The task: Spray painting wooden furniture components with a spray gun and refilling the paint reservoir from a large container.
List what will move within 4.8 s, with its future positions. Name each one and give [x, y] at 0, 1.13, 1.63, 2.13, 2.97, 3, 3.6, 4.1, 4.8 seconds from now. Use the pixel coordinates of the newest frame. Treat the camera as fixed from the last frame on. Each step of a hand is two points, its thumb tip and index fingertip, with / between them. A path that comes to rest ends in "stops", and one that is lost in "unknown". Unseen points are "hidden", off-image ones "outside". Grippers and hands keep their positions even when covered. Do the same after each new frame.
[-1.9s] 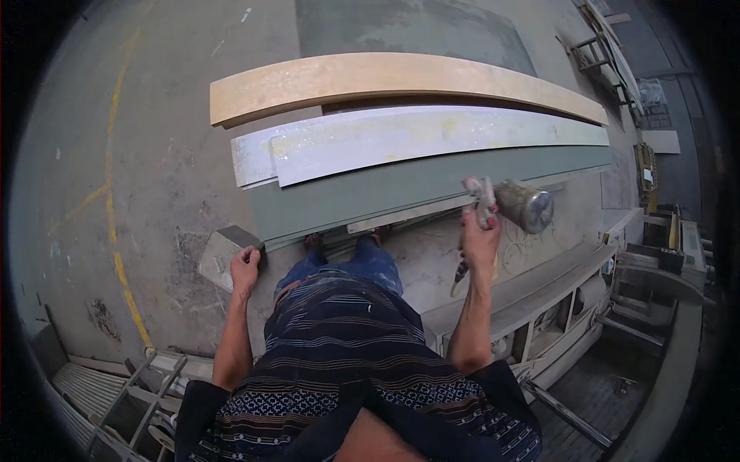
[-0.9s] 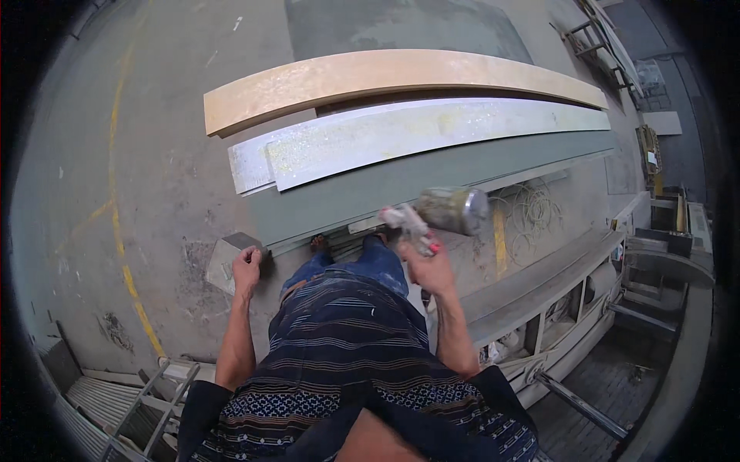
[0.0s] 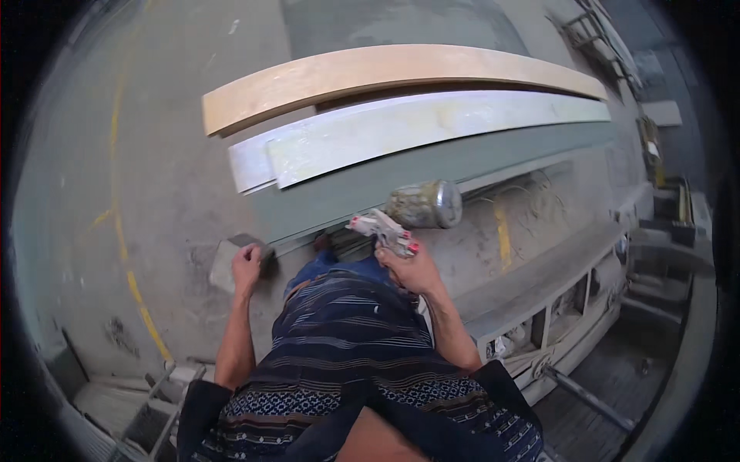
spray gun with metal cup: [405, 216] [570, 151] [592, 176] [600, 191] [583, 199] [581, 200] [460, 251] [548, 230] [465, 268]
long white laminate strip: [445, 117] [541, 101] [539, 95] [422, 96] stops
long grey-green board: [439, 163] [439, 163] [439, 163] [528, 141] [470, 169] [468, 171] [464, 182] stops
left hand: [255, 252]/[254, 249] [457, 137]/[449, 100] [456, 127]/[451, 84] [363, 165]/[333, 170] [278, 237]/[270, 238] [277, 239]/[270, 238] [304, 292]/[302, 294] [316, 305]/[319, 308] [318, 315]/[321, 318]
right hand: [378, 250]/[381, 248] [560, 154]/[558, 155] [582, 176]/[577, 176] [586, 193]/[582, 194] [564, 199]/[559, 203] [561, 200]/[557, 206] [439, 279]/[439, 278] [522, 236]/[520, 244] [451, 298]/[449, 294]

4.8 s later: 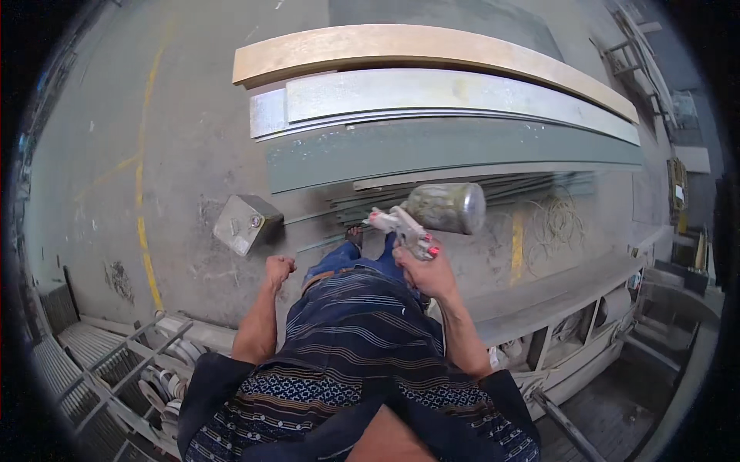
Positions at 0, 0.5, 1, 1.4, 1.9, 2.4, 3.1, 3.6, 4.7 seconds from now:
spray gun with metal cup: [424, 218] [555, 245] [415, 241] [508, 237] [611, 213] [639, 202] [634, 168] [661, 168] [665, 162]
left hand: [291, 261]/[293, 265] [289, 256]/[290, 262] [280, 267]/[282, 271] [308, 258]/[311, 262] [411, 231]/[413, 236] [486, 212]/[486, 218] [505, 180]/[501, 184] [577, 182]/[578, 185] [608, 173]/[607, 176]
right hand: [402, 247]/[403, 244] [517, 240]/[518, 247] [390, 268]/[395, 266] [479, 259]/[479, 258] [597, 214]/[594, 222] [628, 197]/[626, 202] [627, 170]/[626, 172] [653, 164]/[653, 167] [660, 160]/[659, 163]

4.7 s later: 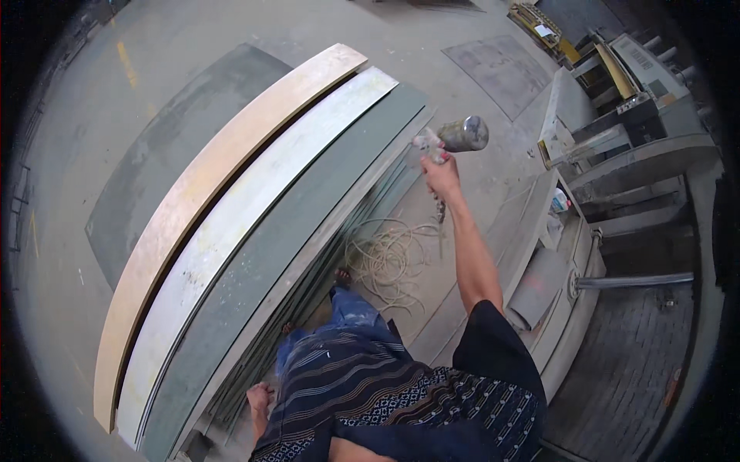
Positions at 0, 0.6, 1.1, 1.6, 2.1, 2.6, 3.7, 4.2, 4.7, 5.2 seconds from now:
spray gun with metal cup: [447, 140] [453, 154] [482, 131] [442, 183] [444, 170] [481, 167] [456, 252] [493, 371] [489, 424] [505, 399]
left hand: [265, 382]/[269, 386] [297, 345]/[302, 349] [300, 340]/[305, 344] [291, 345]/[297, 349] [295, 339]/[301, 344] [272, 365]/[277, 371] [257, 393]/[261, 397] [313, 368]/[312, 374] [402, 378]/[395, 381] [433, 373]/[424, 373]
right hand: [425, 158]/[428, 168] [443, 178]/[444, 178] [464, 148]/[468, 156] [430, 209]/[431, 210] [432, 196]/[432, 197] [452, 182]/[454, 188] [424, 265]/[422, 264] [477, 368]/[479, 367] [487, 415]/[483, 416] [503, 391]/[499, 393]

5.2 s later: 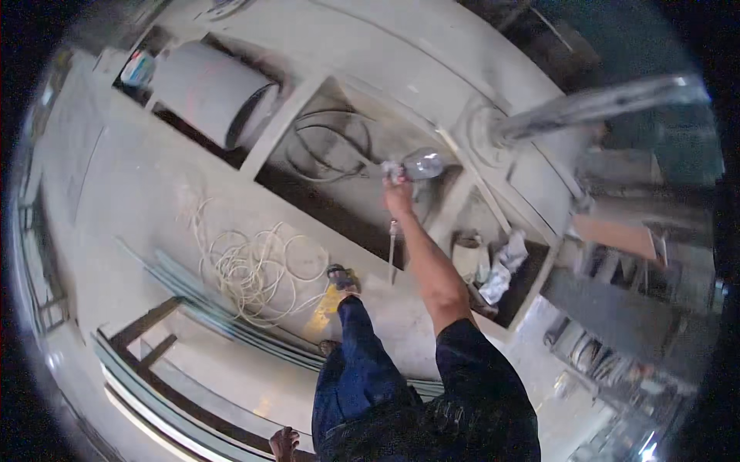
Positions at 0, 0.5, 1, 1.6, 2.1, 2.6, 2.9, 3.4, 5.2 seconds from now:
spray gun with metal cup: [410, 169] [280, 146] [221, 174] [215, 186] [210, 194] [214, 189] [215, 195] [216, 198] [319, 223]
left hand: [283, 429]/[288, 429] [275, 426]/[284, 428] [286, 437]/[294, 436] [288, 438]/[295, 439] [283, 436]/[290, 435] [288, 435]/[295, 435] [287, 434]/[295, 433] [289, 434]/[297, 433] [343, 384]/[349, 384]
right hand: [386, 182]/[391, 187] [266, 176]/[275, 177] [221, 200]/[231, 197] [218, 211]/[226, 206] [214, 218]/[219, 217] [222, 215]/[226, 213] [218, 223]/[224, 218] [218, 225]/[223, 216] [364, 267]/[371, 267]

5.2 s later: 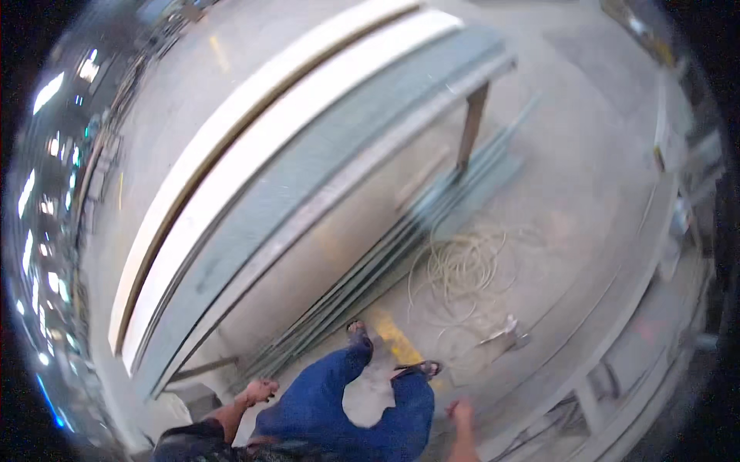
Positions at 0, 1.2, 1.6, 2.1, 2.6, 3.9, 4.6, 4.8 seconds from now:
long white laminate strip: [234, 165] [153, 196] [147, 208] [128, 216] [109, 242] [109, 176] [119, 185] [118, 181]
left hand: [276, 391]/[276, 393] [165, 262]/[173, 261] [116, 248]/[126, 236] [68, 270]/[66, 237] [47, 259]/[58, 244] [37, 278]/[50, 254] [53, 273]/[57, 266] [53, 267]/[58, 261]
right hand: [456, 397]/[456, 404] [172, 56]/[136, 58] [164, 40]/[127, 50] [145, 12]/[123, 33] [119, 16]/[101, 31] unknown

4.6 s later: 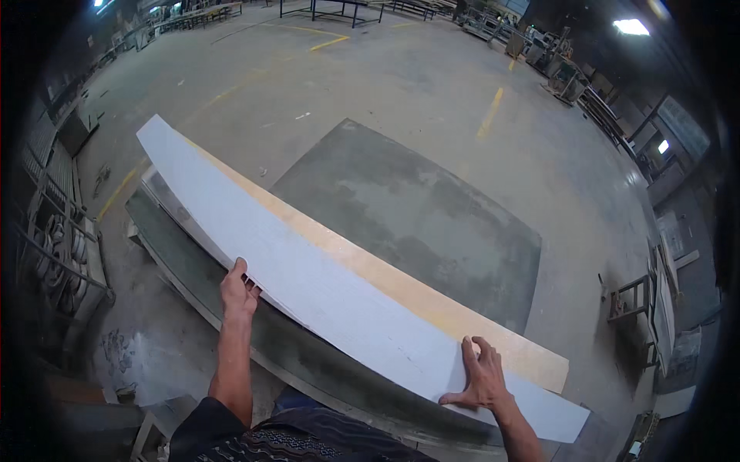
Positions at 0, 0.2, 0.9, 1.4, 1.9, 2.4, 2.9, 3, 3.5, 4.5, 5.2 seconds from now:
long white laminate strip: [324, 301] [330, 297] [335, 287] [307, 239] [285, 224] [285, 223] [311, 241] [315, 245] [323, 253] [394, 284] [401, 282]
left hand: [241, 257]/[249, 256] [247, 254]/[255, 255] [263, 261]/[270, 261] [285, 245]/[288, 249] [269, 232]/[269, 240] [270, 236]/[273, 241] [275, 236]/[275, 244] [276, 237]/[262, 232] [277, 259]/[311, 222] [298, 256]/[317, 219] [301, 249]/[324, 213]
right hand: [444, 402]/[472, 339] [437, 414]/[462, 354] [446, 398]/[461, 347] [454, 381]/[469, 335] [431, 351]/[442, 301] [423, 347]/[434, 297] [421, 332]/[428, 287] [421, 331]/[426, 285] [414, 333]/[420, 287] [407, 311]/[410, 273] [406, 307]/[409, 271]

